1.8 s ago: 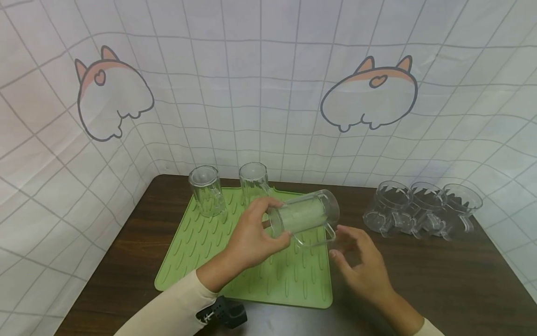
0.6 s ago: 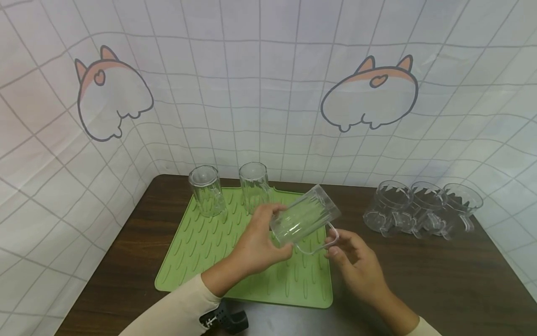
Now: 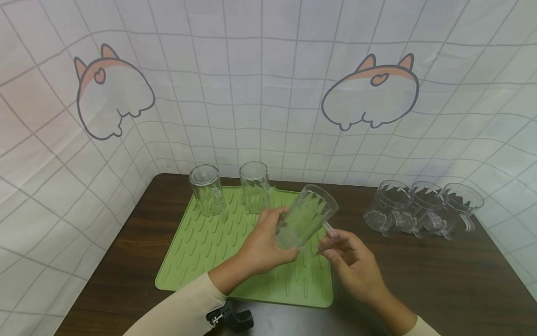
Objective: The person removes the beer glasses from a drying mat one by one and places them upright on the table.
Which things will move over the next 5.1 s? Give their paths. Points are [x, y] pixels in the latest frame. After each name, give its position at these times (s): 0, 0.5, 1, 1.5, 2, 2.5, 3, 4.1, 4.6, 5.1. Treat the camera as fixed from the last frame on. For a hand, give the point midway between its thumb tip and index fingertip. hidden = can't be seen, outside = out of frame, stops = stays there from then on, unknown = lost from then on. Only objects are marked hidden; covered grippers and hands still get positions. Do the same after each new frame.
clear glass beer mug: [305, 217] [305, 218] [304, 221] [304, 223] [306, 227] [309, 227] [317, 226] [337, 226] [344, 227] [354, 227]
left hand: [291, 226] [293, 228] [296, 231] [298, 234] [297, 235] [291, 233] [270, 236] [222, 247] [211, 255] [207, 256]
right hand: [323, 241] [318, 242] [315, 248] [311, 252] [312, 259] [313, 261] [320, 261] [342, 260] [350, 261] [359, 261]

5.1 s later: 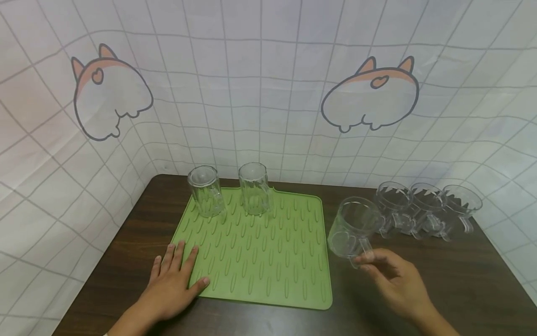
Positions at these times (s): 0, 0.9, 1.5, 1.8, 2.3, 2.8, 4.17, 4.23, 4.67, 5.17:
clear glass beer mug: [353, 228] [369, 228] [379, 233] [382, 233] [392, 238] [401, 241] [432, 244] [434, 244] [441, 247] [450, 252]
right hand: [359, 262] [373, 262] [382, 265] [388, 266] [399, 268] [409, 273] [441, 278] [443, 278] [450, 277] [458, 279]

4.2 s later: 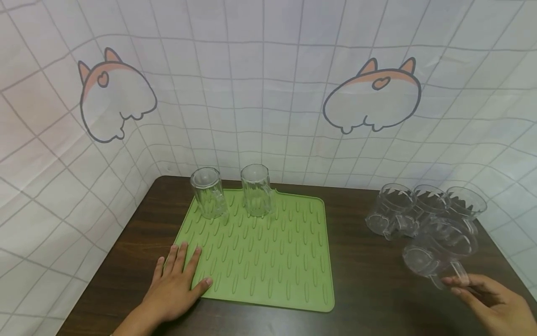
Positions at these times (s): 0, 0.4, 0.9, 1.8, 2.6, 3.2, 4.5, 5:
clear glass beer mug: [437, 246] [444, 250] [454, 255] [472, 258] [480, 256] stops
right hand: [447, 281] [454, 280] [462, 283] [477, 285] [483, 283] [499, 259] [354, 212] [338, 210]

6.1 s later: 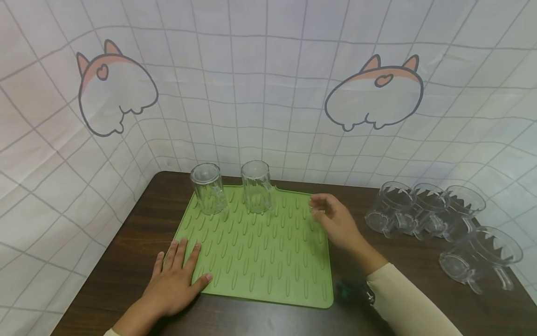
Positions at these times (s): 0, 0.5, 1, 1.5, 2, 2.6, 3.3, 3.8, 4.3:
clear glass beer mug: [257, 186] [257, 186] [257, 186] [257, 186] [257, 186] [256, 187] [259, 189] [262, 191] [271, 194]
right hand: [309, 203] [300, 199] [290, 196] [280, 193] [274, 194] [269, 197] [268, 203] [272, 208] [280, 213]

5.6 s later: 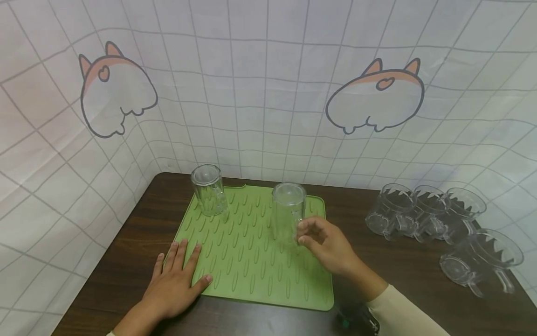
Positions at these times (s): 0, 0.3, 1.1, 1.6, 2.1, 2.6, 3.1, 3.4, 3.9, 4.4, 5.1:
clear glass beer mug: [289, 212] [293, 215] [295, 211] [298, 215] [300, 215] [301, 216] [299, 217] [299, 218] [299, 220] stops
right hand: [297, 233] [298, 231] [301, 233] [303, 237] [305, 239] [305, 245] [303, 244] [302, 245] [300, 246] stops

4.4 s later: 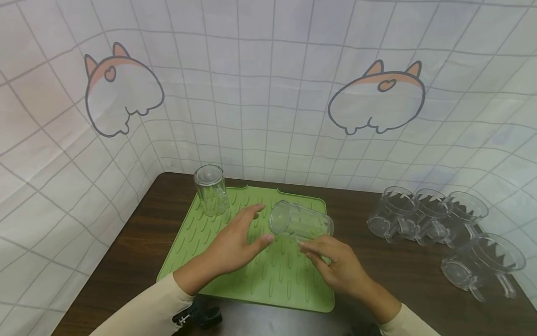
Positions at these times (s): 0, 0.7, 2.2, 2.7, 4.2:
clear glass beer mug: [301, 222] [299, 223] [292, 219] [290, 215] [291, 210]
right hand: [301, 247] [298, 249] [307, 237] [312, 233] [312, 230]

